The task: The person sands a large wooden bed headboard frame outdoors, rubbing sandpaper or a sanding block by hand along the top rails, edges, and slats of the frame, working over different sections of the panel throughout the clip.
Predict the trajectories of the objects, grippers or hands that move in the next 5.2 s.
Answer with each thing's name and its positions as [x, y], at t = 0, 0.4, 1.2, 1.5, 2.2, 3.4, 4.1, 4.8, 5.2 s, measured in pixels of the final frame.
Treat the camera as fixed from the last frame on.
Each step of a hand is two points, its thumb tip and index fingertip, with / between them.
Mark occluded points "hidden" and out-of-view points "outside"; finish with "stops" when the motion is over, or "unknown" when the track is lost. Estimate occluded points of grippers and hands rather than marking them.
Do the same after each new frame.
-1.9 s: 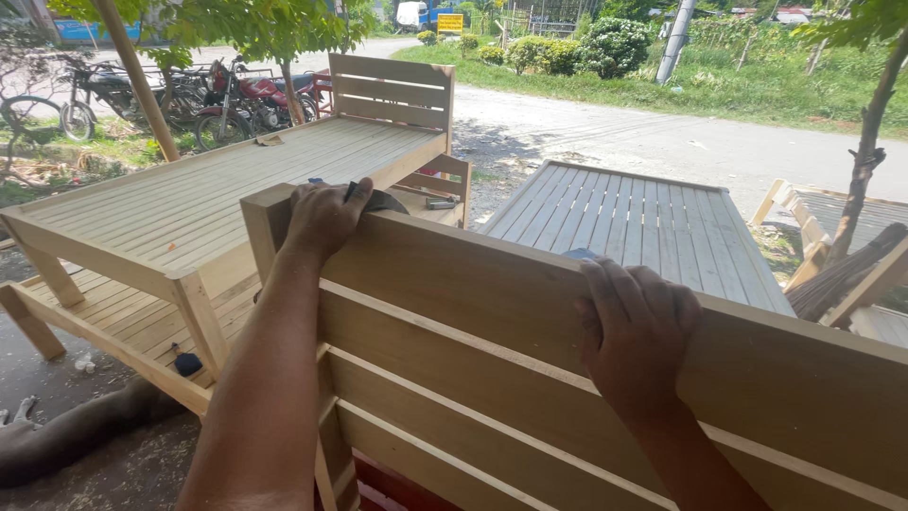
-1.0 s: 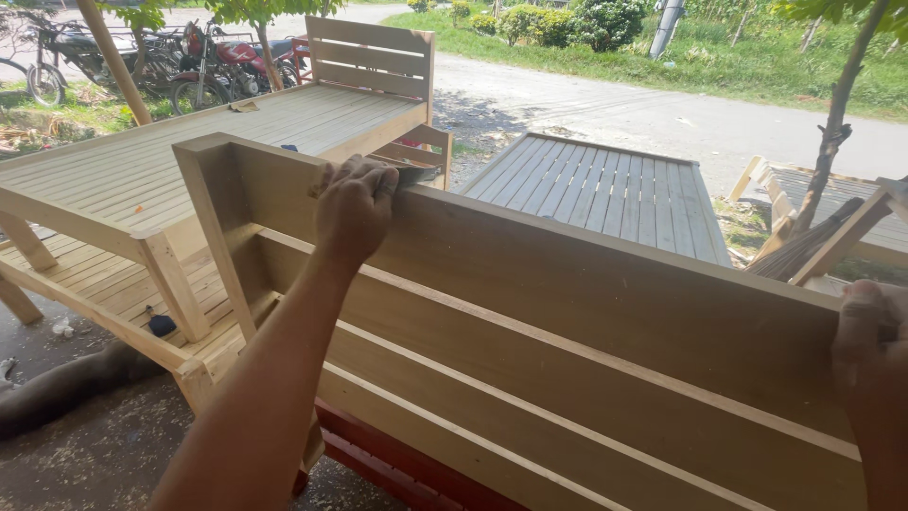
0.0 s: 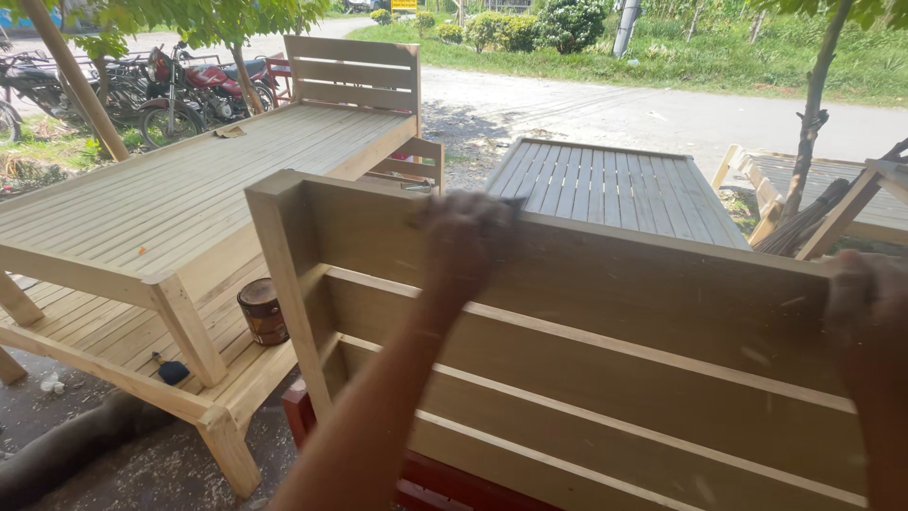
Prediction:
folded sandpaper sheet: [504, 207] [602, 215] [380, 176] [387, 181] [362, 194] [346, 204] [352, 176] [361, 192] [357, 186]
left hand: [502, 208]/[499, 211] [577, 225]/[567, 226] [376, 188]/[377, 188] [388, 186]/[383, 191] [364, 195]/[365, 190] [338, 199]/[339, 217] [360, 171]/[361, 188] [354, 184]/[354, 201] [350, 186]/[349, 188]
right hand: [819, 265]/[817, 265] [534, 228]/[542, 218] [408, 220]/[404, 192] [421, 216]/[405, 194] stops

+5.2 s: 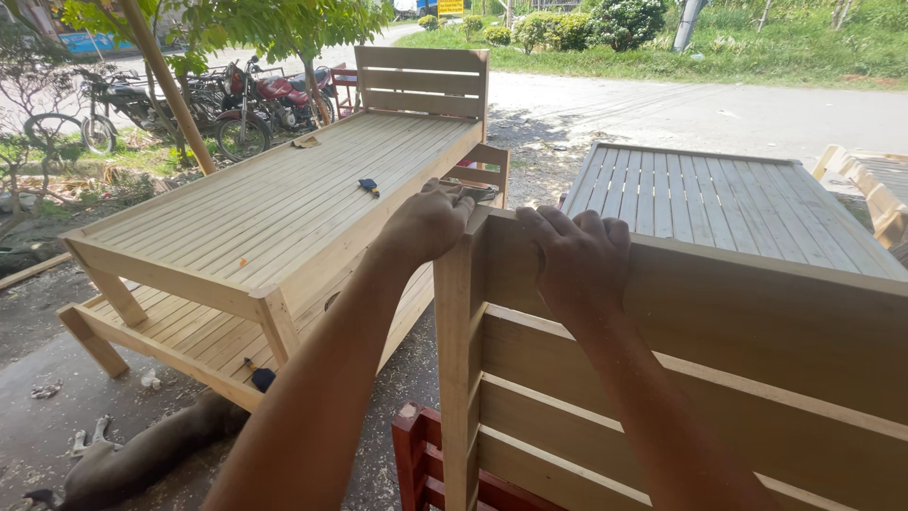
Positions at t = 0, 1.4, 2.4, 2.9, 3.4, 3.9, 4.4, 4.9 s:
folded sandpaper sheet: [465, 203] [409, 234] [478, 203] [410, 216] [618, 261] [766, 281] outside [585, 237]
left hand: [462, 203]/[454, 204] [491, 227]/[483, 205] [468, 204]/[464, 215] [504, 201]/[491, 207] [758, 279]/[720, 273] [794, 298]/[727, 284] outside [633, 251]/[625, 212]
right hand: [535, 236]/[522, 214] [544, 235]/[526, 210] [541, 237]/[523, 211] [563, 245]/[558, 220] [894, 295]/[880, 310] outside outside outside

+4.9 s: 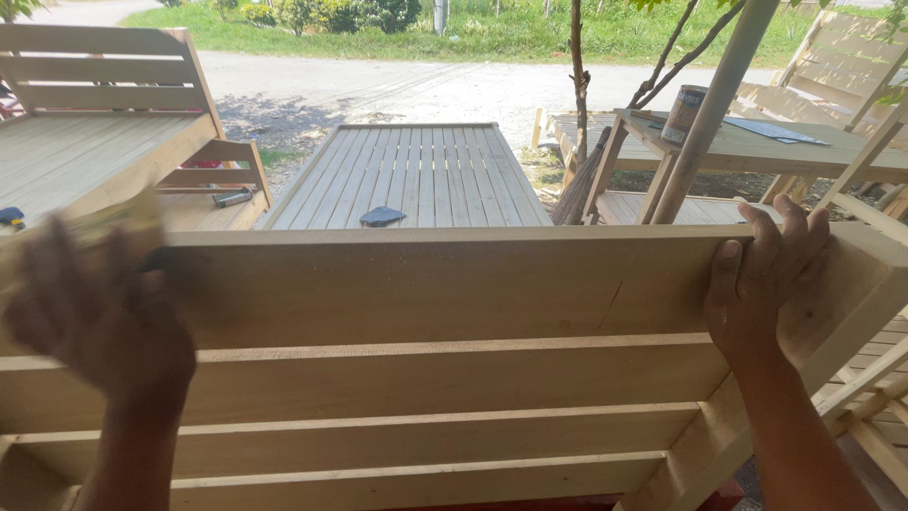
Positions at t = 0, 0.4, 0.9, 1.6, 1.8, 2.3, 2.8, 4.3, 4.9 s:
folded sandpaper sheet: [92, 241] [432, 231] [17, 224] [229, 219] [261, 228] [5, 225] [17, 227] [181, 286] [75, 301]
left hand: [170, 244]/[157, 203] [512, 269]/[523, 234] [119, 221]/[50, 192] [296, 247]/[200, 205] [340, 278]/[257, 228] [75, 225]/[19, 209] [93, 229]/[41, 221] [207, 283]/[164, 264] [122, 298]/[94, 292]
right hand: [731, 243]/[744, 212] [650, 210]/[653, 194] [387, 256]/[402, 203] [362, 261]/[363, 214] [361, 262]/[366, 214] [356, 276]/[354, 219] [369, 295]/[345, 250] [350, 299]/[328, 256] [355, 303]/[331, 260]

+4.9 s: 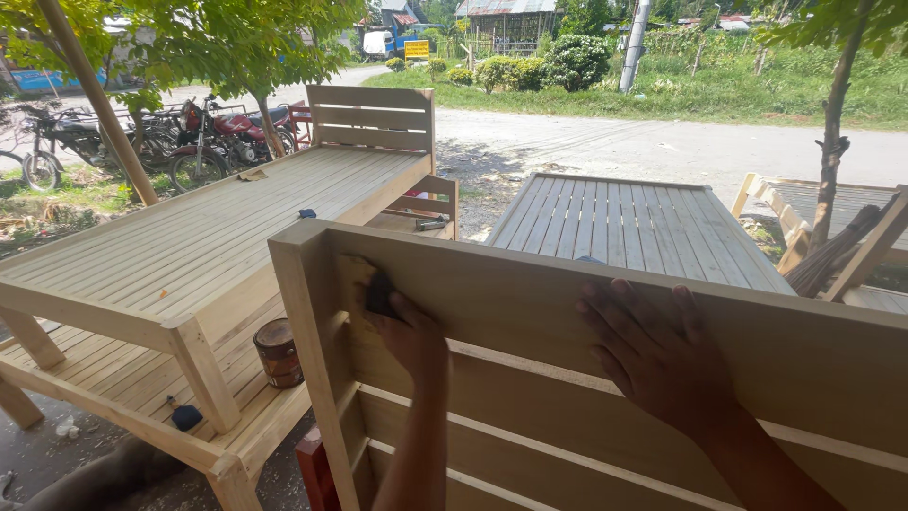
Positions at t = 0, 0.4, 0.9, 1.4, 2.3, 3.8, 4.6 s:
folded sandpaper sheet: [369, 290] [372, 296] [334, 283] [326, 283] [517, 338] [530, 340] [498, 331]
left hand: [401, 295]/[377, 285] [400, 295]/[388, 286] [372, 284]/[372, 288] [353, 282]/[360, 276] [550, 340]/[500, 341] [572, 338]/[516, 327] [528, 329]/[531, 307]
right hand: [597, 350]/[585, 302] [595, 349]/[583, 302] [614, 381]/[591, 335] [595, 389]/[566, 342] [686, 401]/[654, 367] [799, 433]/[752, 396] [850, 426]/[787, 384]

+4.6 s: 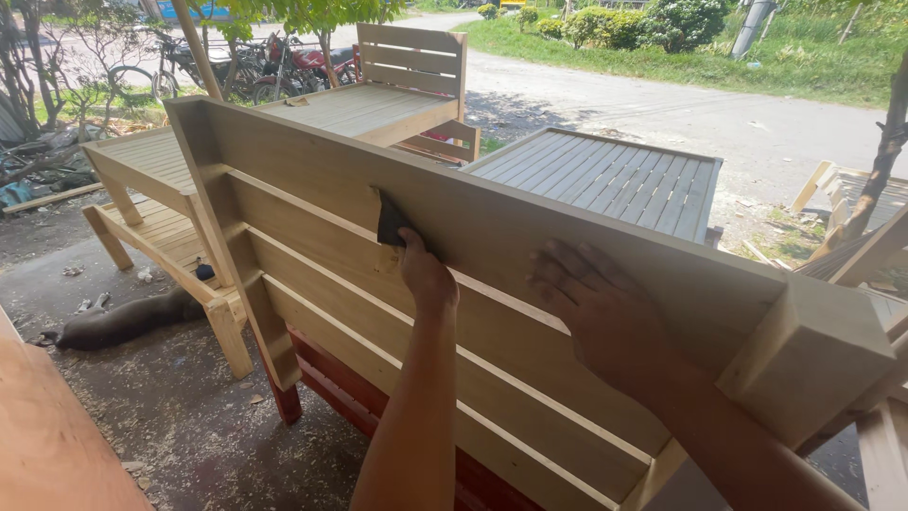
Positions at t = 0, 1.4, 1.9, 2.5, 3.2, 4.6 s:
folded sandpaper sheet: [387, 227] [471, 310] [542, 308] [603, 314] [676, 366] [355, 252]
left hand: [405, 227]/[428, 218] [445, 320]/[462, 329] [543, 351]/[574, 337] [598, 370]/[636, 355] [670, 419]/[727, 413] [414, 267]/[420, 258]
right hand: [580, 319]/[532, 275] [649, 336]/[645, 332] [695, 392]/[689, 355] [759, 447]/[779, 407] [769, 454]/[791, 410] [805, 465]/[836, 421]

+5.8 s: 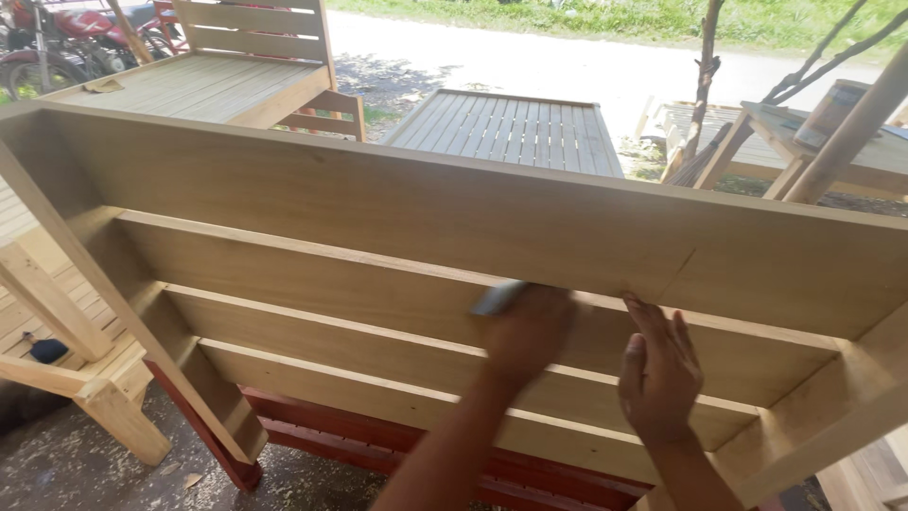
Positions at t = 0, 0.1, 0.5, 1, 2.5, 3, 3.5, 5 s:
folded sandpaper sheet: [499, 299] [393, 285] [339, 286] [134, 258] [237, 276] [228, 266] [194, 259] [276, 268]
left hand: [564, 315]/[558, 310] [450, 289]/[447, 284] [396, 274]/[393, 266] [225, 234]/[210, 257] [313, 250]/[305, 259] [291, 246]/[283, 252] [269, 250]/[264, 257] [360, 257]/[353, 258]
right hand: [637, 335]/[628, 304] [647, 337]/[636, 311] [510, 329]/[510, 295] [425, 307]/[425, 267] [418, 323]/[406, 271] [477, 312]/[470, 282] [477, 307]/[470, 275] [592, 332]/[618, 297]

